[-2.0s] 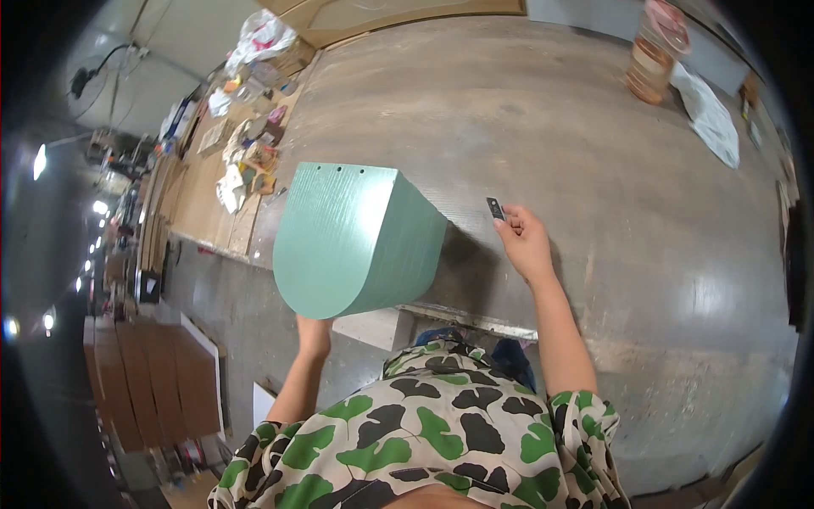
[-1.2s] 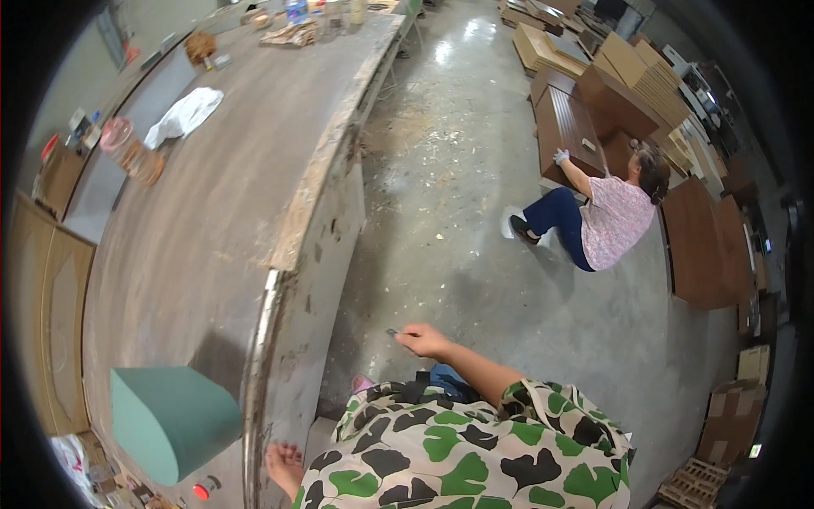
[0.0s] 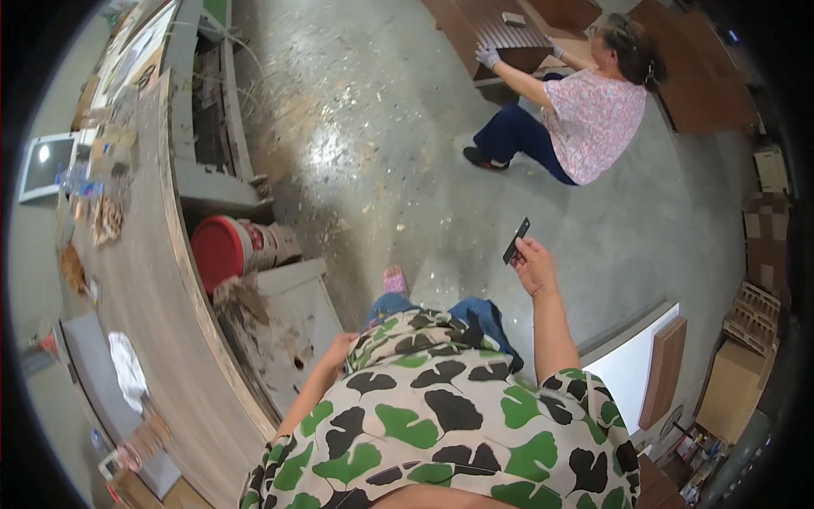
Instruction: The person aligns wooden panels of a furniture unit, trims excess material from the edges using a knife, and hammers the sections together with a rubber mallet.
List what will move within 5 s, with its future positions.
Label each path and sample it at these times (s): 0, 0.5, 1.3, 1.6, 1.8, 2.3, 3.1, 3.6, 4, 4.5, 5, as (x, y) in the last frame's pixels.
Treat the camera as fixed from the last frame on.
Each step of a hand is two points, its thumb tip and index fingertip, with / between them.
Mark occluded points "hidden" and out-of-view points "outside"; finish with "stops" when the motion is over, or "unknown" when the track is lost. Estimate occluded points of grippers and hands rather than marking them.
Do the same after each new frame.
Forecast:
black knife blade: (518, 239) (517, 237) (315, 367) (357, 216) (359, 190) (366, 132) (377, 63) (444, 26) (467, 32) (481, 31) (481, 31)
left hand: (365, 338)/(365, 345) (331, 218)/(333, 227) (396, 95)/(385, 97) (384, 93)/(372, 93) (361, 72)/(351, 73) (322, 35)/(306, 39) (355, 3)/(346, 6) outside (511, 15)/(507, 15) (550, 52)/(537, 52) (546, 59)/(531, 58)
right hand: (520, 238)/(518, 240) (514, 234)/(511, 238) (322, 376)/(318, 365) (359, 216)/(360, 214) (331, 166)/(330, 171) (302, 134)/(304, 139) (370, 69)/(368, 74) (435, 30)/(434, 35) (459, 31)/(457, 35) (461, 55)/(457, 56) (457, 76)/(463, 71)

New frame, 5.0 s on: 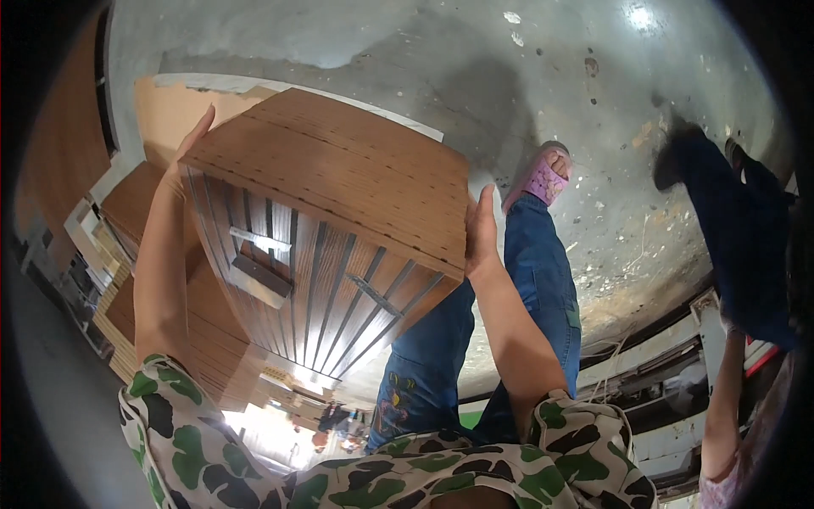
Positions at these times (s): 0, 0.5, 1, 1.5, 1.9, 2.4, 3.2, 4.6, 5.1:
long brown slatted wooden furniture unit: (328, 223) (317, 219) (320, 229) (321, 222) (317, 225) (321, 222) (322, 222) (321, 229) (313, 234)
left hand: (210, 105)/(251, 119) (209, 89)/(254, 109) (224, 92)/(257, 115) (222, 90)/(254, 111) (210, 95)/(248, 114) (203, 104)/(239, 123) (186, 131)/(220, 144) (285, 96)/(283, 96) (293, 95)/(286, 100)
right hand: (490, 186)/(449, 178) (492, 180)/(448, 169) (491, 184)/(454, 174) (498, 190)/(445, 178) (496, 211)/(446, 204) (487, 218)/(437, 209) (490, 236)/(447, 216) (494, 149)/(448, 157) (486, 145)/(457, 157)

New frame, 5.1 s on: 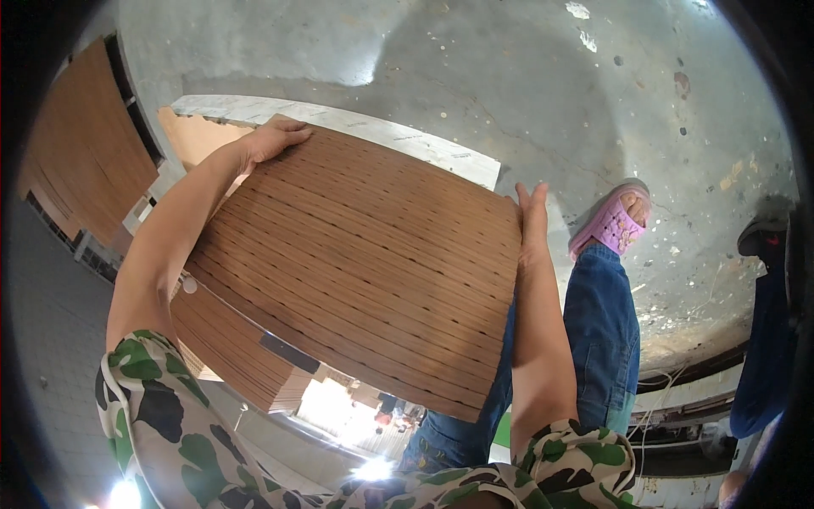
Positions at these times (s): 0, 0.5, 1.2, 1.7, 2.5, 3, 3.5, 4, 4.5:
long brown slatted wooden furniture unit: (359, 267) (357, 267) (358, 267) (361, 269) (354, 283) (338, 302) (325, 327) (336, 329) (339, 303)
left hand: (311, 131)/(308, 130) (309, 131)/(309, 129) (308, 130)/(307, 129) (288, 133)/(292, 140) (226, 153)/(257, 174) (202, 195)/(250, 203) (189, 231)/(236, 224) (206, 225)/(247, 224) (199, 222)/(248, 199)
right hand: (550, 182)/(516, 187) (543, 181)/(509, 185) (533, 183)/(506, 184) (549, 198)/(506, 194) (544, 192)/(502, 192) (547, 266)/(504, 249) (540, 327)/(491, 299) (593, 302)/(566, 271) (572, 261)/(517, 274)

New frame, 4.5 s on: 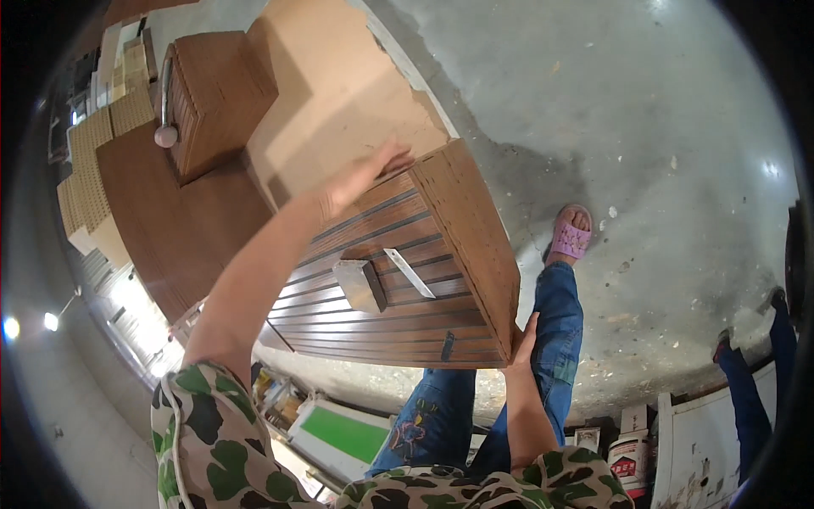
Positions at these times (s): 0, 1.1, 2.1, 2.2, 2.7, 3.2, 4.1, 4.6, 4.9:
left hand: (394, 136)/(409, 149) (431, 136)/(429, 156) (438, 141)/(431, 158) (437, 138)/(434, 158) (424, 132)/(422, 160) (417, 135)/(417, 158) (388, 150)/(379, 171) (392, 148)/(379, 174) (390, 155)/(379, 176)
right hand: (537, 313)/(496, 306) (528, 310)/(494, 304) (525, 311)/(495, 304) (527, 311)/(496, 304) (531, 320)/(496, 314) (526, 319)/(493, 312) (520, 331)/(482, 316) (539, 318)/(497, 303) (537, 307)/(497, 298)

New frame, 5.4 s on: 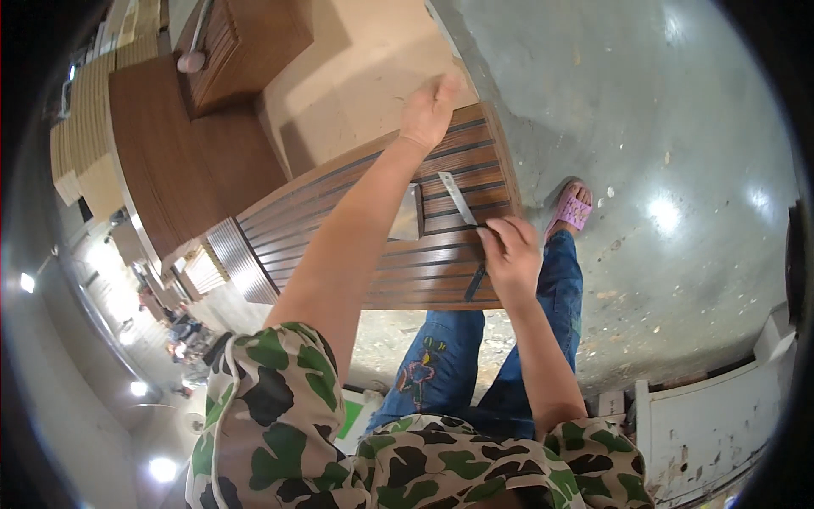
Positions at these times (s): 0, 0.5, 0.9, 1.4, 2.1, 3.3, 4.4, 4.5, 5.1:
black knife blade: (476, 281) (476, 281) (477, 282) (478, 265) (489, 262) (515, 458) (520, 478) (516, 476) (550, 339)
left hand: (452, 75)/(453, 84) (342, 290)/(361, 286) (476, 294)/(467, 284) (478, 262)/(468, 261) (475, 263)/(467, 260) (442, 369)/(448, 360) (400, 434)/(398, 425) (409, 437)/(388, 433) (514, 266)/(517, 231)
right hand: (487, 233)/(496, 223) (476, 196)/(488, 189) (538, 318)/(540, 318) (559, 379)/(561, 376) (548, 387)/(550, 382) (518, 441)/(509, 440) (507, 473)/(506, 467) (504, 473)/(503, 468) (543, 337)/(541, 339)

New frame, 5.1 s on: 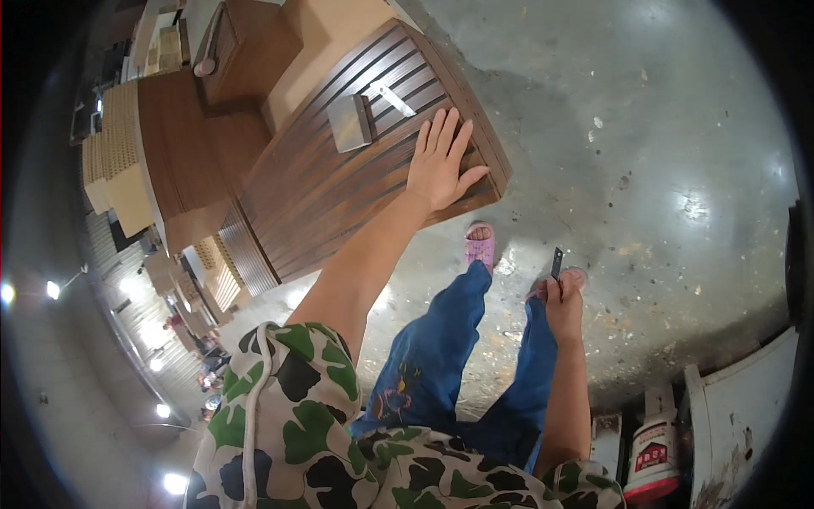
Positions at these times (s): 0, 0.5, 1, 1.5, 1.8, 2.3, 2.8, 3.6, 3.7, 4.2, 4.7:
black knife blade: (556, 267) (558, 226) (555, 121) (556, 111) (547, 115) (536, 118) (507, 128) (552, 222) (551, 226) (542, 237) (535, 223)
long brown slatted wooden furniture unit: (369, 159) (369, 159) (369, 159) (359, 189) (356, 189) (384, 185) (368, 164) (390, 141) stops
left hand: (482, 168)/(470, 122) (485, 178)/(471, 130) (461, 171)/(447, 150) (271, 223)/(275, 228) (271, 228)/(280, 234) (271, 227)/(282, 233) (401, 180)/(400, 159) (485, 150)/(481, 131) (486, 150)/(480, 131) (484, 148)/(478, 129) (479, 143)/(476, 123)
right hand: (551, 278)/(550, 283) (556, 238)/(551, 244) (551, 126)/(549, 132) (552, 120)/(553, 126) (546, 124)/(548, 132) (533, 135)/(537, 138) (507, 140)/(505, 149) (552, 230)/(544, 235) (550, 231)/(542, 236) (542, 240)/(536, 245) (532, 223)/(530, 229)

